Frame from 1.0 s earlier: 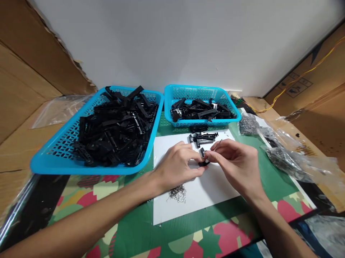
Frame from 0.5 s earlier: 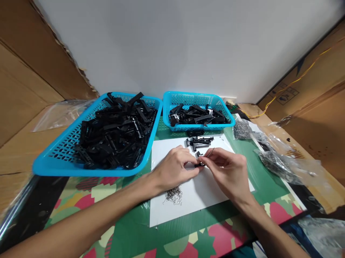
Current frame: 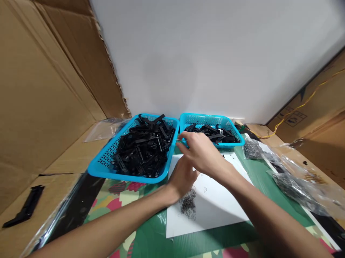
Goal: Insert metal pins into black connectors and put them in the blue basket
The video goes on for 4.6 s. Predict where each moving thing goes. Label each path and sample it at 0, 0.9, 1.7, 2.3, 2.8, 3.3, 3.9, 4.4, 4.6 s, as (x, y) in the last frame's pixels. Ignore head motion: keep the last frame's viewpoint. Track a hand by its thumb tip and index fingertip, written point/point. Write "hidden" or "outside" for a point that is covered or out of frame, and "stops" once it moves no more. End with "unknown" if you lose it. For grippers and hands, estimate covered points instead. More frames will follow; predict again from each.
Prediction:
black plastic connector: (217, 171) (223, 168) (226, 168) (223, 172) (223, 176) (222, 169) (222, 181) stops
left hand: (201, 163)/(206, 158) (218, 178)/(220, 160) (222, 175)/(227, 168) (232, 174)/(232, 184) (234, 178)/(229, 189) (227, 176)/(227, 180) (225, 188)/(225, 182) (226, 190)/(226, 186) (225, 189)/(226, 187)
right hand: (179, 141)/(180, 145) (228, 158)/(236, 167) (254, 192)/(255, 198) (232, 182)/(233, 180) (233, 184)/(231, 181) (233, 177)/(232, 180) (231, 180)/(230, 184) (232, 182)/(230, 186) (232, 178)/(228, 184)

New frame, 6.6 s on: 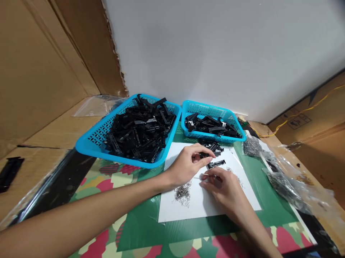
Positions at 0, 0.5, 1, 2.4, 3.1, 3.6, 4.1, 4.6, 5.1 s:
black plastic connector: (204, 154) (205, 156) (209, 165) (220, 150) (222, 153) (223, 161) (218, 168) (213, 170) (212, 171)
thin metal needle tool: hidden (214, 172) (225, 174) (226, 177) (224, 178) (225, 176) (226, 166) (226, 156) (223, 160)
left hand: (214, 158)/(215, 158) (213, 160)/(216, 161) (219, 169)/(215, 177) (212, 157)/(210, 157) (214, 159)/(210, 162) (218, 165)/(216, 167) (212, 173)/(213, 170) (212, 173)/(214, 172) (212, 173)/(212, 175)
right hand: (203, 181)/(202, 181) (208, 177)/(209, 182) (219, 171)/(217, 174) (219, 162)/(219, 170) (220, 162)/(217, 171) (228, 165)/(220, 168) (229, 166)/(219, 165) (222, 156)/(219, 163) (220, 163)/(217, 170)

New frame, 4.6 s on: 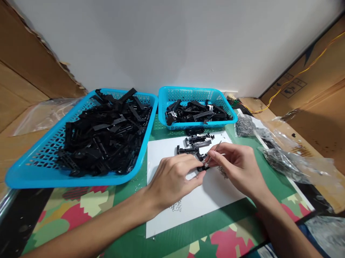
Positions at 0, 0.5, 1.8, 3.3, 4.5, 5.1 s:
black plastic connector: (203, 167) (203, 168) (212, 166) (216, 162) (201, 148) (211, 148)
thin metal needle tool: (215, 150) (212, 154) hidden (212, 179) (245, 172) hidden
left hand: (203, 171)/(205, 168) (203, 170)/(203, 172) (205, 172)/(211, 168) (203, 175)/(211, 181) (199, 155)/(197, 155) (205, 168)/(215, 167)
right hand: (209, 151)/(209, 160) (209, 159)/(206, 168) (225, 165)/(215, 166) (218, 176)/(213, 182) (242, 175)/(240, 175) (233, 175)/(235, 180)

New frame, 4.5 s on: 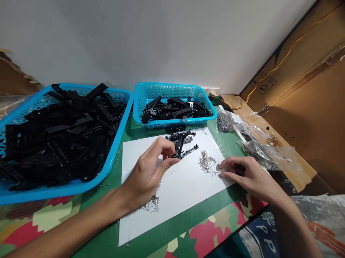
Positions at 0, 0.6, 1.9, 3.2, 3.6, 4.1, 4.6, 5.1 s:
black plastic connector: (177, 148) (187, 147) (185, 147) (165, 134) (167, 135) (166, 133) (167, 135) (180, 145)
thin metal needle tool: (223, 168) hidden hidden (165, 185) (171, 185) (164, 184) (180, 190) (177, 190)
left hand: (175, 156)/(173, 156) (181, 168)/(190, 166) (178, 166)/(185, 168) (163, 145)/(167, 147) (165, 146)/(170, 147) (165, 146)/(169, 147) (167, 148)/(174, 152) (179, 164)/(183, 168)
right hand: (220, 171)/(220, 171) (209, 173)/(212, 177) (190, 168)/(190, 172) (168, 187)/(161, 192) (170, 189)/(167, 192) (162, 189)/(158, 194) (168, 188)/(165, 186) (179, 176)/(181, 178)

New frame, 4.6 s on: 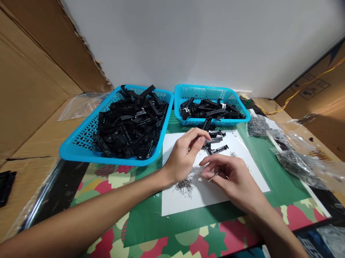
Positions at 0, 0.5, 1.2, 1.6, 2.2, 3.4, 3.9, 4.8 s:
black plastic connector: (206, 126) (217, 137) (211, 133) (211, 132) (212, 134) (210, 130) (213, 133) (205, 125)
thin metal needle tool: (213, 176) (210, 177) (205, 177) (208, 176) (210, 179) (199, 168) (206, 162) (221, 148)
left hand: (206, 138)/(210, 143) (217, 153)/(218, 158) (212, 144)/(215, 151) (212, 144)/(215, 151) (212, 145)/(216, 152) (210, 141)/(212, 147) (214, 146)/(215, 151) (205, 134)/(209, 140)
right hand: (203, 173)/(200, 170) (216, 163)/(217, 165) (209, 178)/(201, 179) (207, 181)/(206, 181) (210, 180)/(212, 185) (202, 171)/(199, 175) (220, 158)/(216, 160) (221, 152)/(217, 154)

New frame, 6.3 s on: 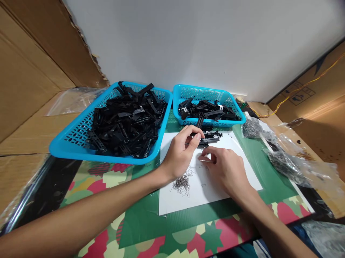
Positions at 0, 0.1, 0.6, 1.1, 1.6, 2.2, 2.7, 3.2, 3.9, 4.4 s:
black plastic connector: (198, 125) (199, 125) (207, 133) (214, 139) (209, 127) (216, 138) (217, 139) (216, 140) (214, 137) (212, 139)
thin metal needle tool: (205, 161) (206, 160) (218, 152) (223, 150) hidden hidden hidden hidden hidden hidden
left hand: (202, 134)/(204, 140) (202, 134)/(204, 140) (209, 142)/(211, 148) (214, 151)/(213, 155) (206, 139)/(210, 139) (210, 150)/(211, 131) (209, 152)/(212, 133) (209, 150)/(208, 144) (212, 147)/(209, 149) (211, 152)/(213, 153)
right hand: (205, 157)/(202, 158) (206, 157)/(203, 159) (214, 155)/(215, 159) (214, 153)/(217, 147) (221, 146)/(220, 148) (218, 154)/(213, 152) (219, 153)/(214, 155) (212, 153)/(212, 161) (218, 149)/(218, 156) (218, 152)/(223, 166)

